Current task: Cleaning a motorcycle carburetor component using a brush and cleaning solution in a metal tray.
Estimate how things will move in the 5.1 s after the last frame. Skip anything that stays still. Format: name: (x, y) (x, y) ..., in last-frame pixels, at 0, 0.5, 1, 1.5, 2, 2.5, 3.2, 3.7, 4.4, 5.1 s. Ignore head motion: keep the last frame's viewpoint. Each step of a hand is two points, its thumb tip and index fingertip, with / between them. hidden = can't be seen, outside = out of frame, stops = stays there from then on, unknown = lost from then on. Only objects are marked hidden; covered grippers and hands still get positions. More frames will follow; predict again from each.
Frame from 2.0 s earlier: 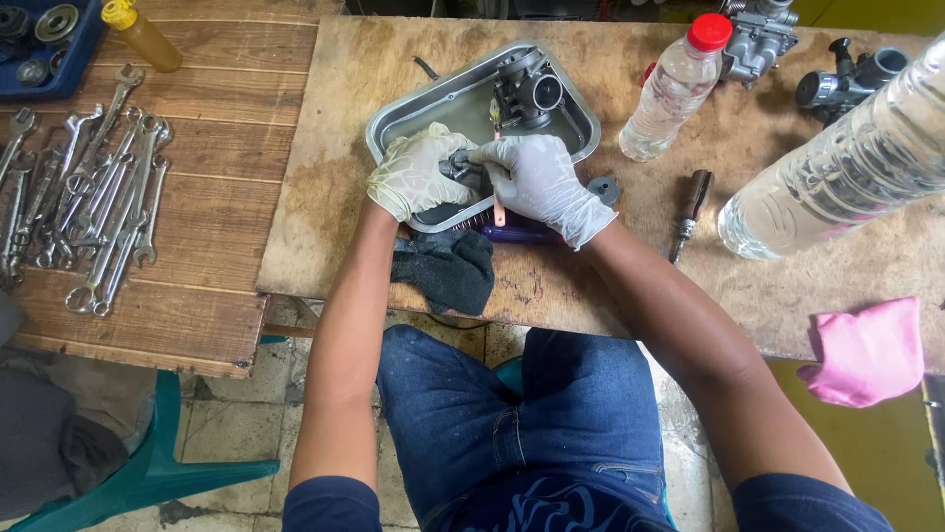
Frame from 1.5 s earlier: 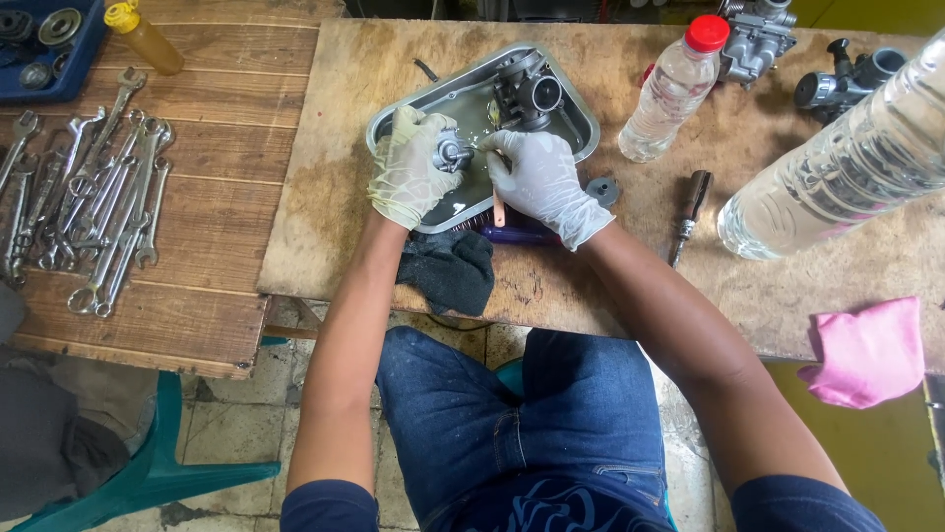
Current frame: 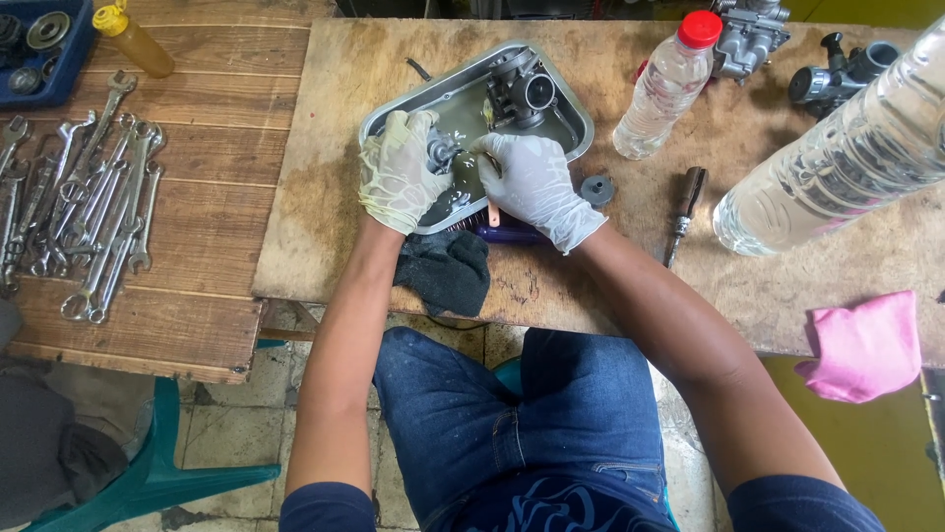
left hand: (466, 178)/(439, 117) (456, 172)/(440, 116) (465, 181)/(449, 118) (462, 174)/(447, 112) (458, 180)/(444, 106) (442, 184)/(467, 127) (431, 169)/(425, 102) (435, 169)/(434, 114) (450, 176)/(452, 119) (447, 183)/(451, 119)

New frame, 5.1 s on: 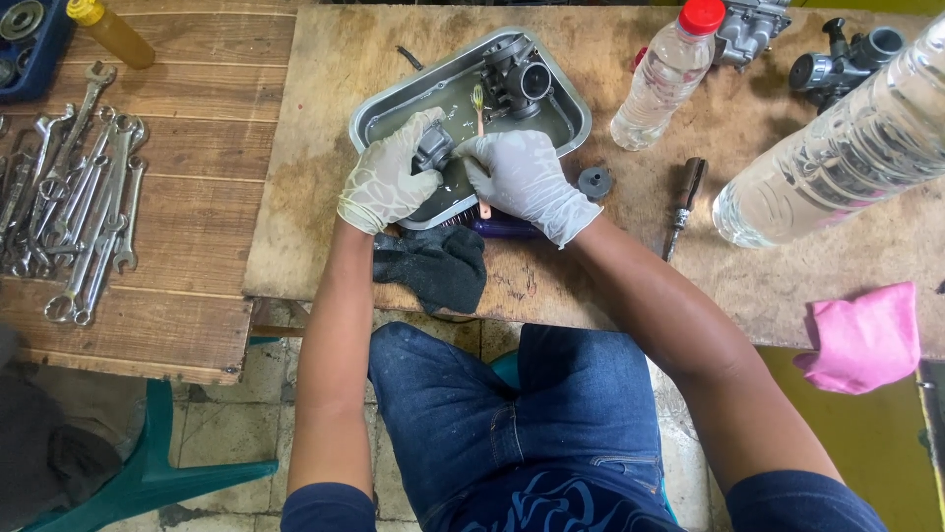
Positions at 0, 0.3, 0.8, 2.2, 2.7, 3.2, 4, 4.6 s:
left hand: (441, 177)/(444, 109) (445, 171)/(446, 113) (443, 169)/(440, 114) (439, 170)/(427, 122) (446, 167)/(451, 122) (431, 160)/(416, 84) (418, 144)/(395, 84) (421, 146)/(406, 92)
right hand: (471, 164)/(470, 162) (471, 159)/(482, 159) (476, 153)/(483, 154) (477, 153)/(468, 149) (477, 150)/(469, 144) (487, 148)/(477, 140) (474, 153)/(464, 144) (466, 167)/(459, 156)

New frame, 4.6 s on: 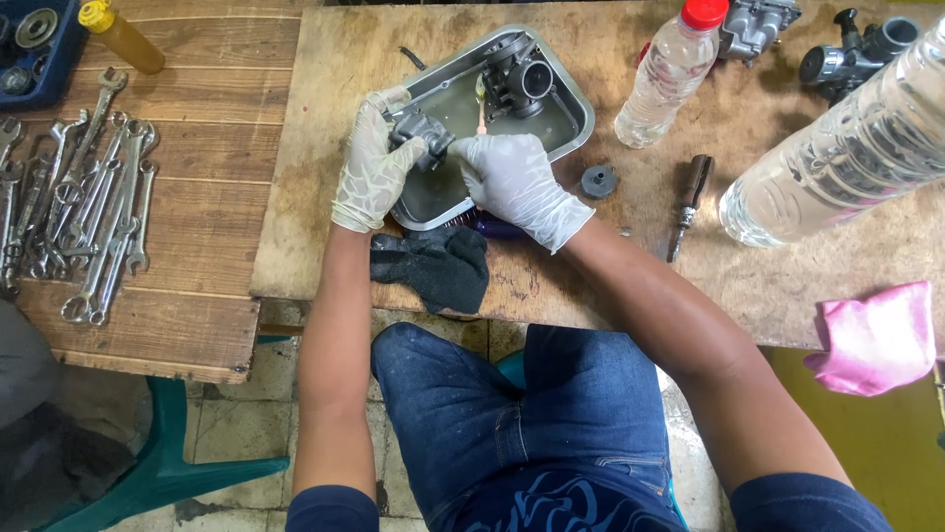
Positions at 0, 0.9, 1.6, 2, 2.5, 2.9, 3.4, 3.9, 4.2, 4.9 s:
left hand: (421, 149)/(405, 95) (433, 149)/(425, 106) (431, 152)/(421, 108) (425, 155)/(417, 110) (430, 159)/(423, 109) (433, 162)/(427, 109) (441, 164)/(437, 112) (428, 175)/(430, 100) (416, 182)/(410, 92) (414, 174)/(422, 87)
right hand: (467, 169)/(459, 158) (465, 166)/(467, 161) (464, 168)/(477, 166) (466, 170)/(482, 170) (463, 168)/(478, 167) (465, 161)/(469, 158) (463, 163)/(471, 161) (472, 160)/(475, 159) (472, 155)/(463, 143) (478, 142)/(465, 133)

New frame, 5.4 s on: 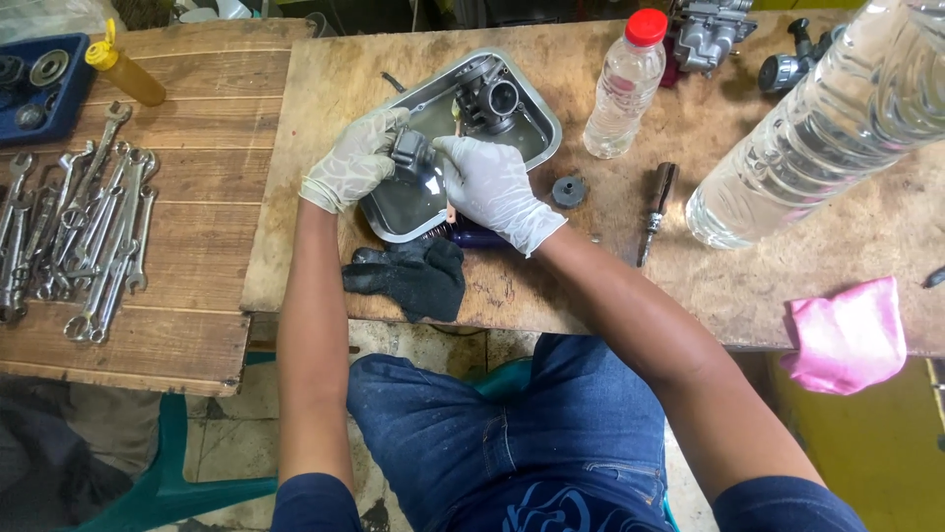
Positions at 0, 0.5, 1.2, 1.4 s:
grey metal carburetor float bowl: (412, 151) (402, 152) (393, 140) (389, 138)
left hand: (388, 175)/(409, 118) (409, 192)/(417, 131) (408, 171)/(377, 126) (407, 164)/(365, 120)

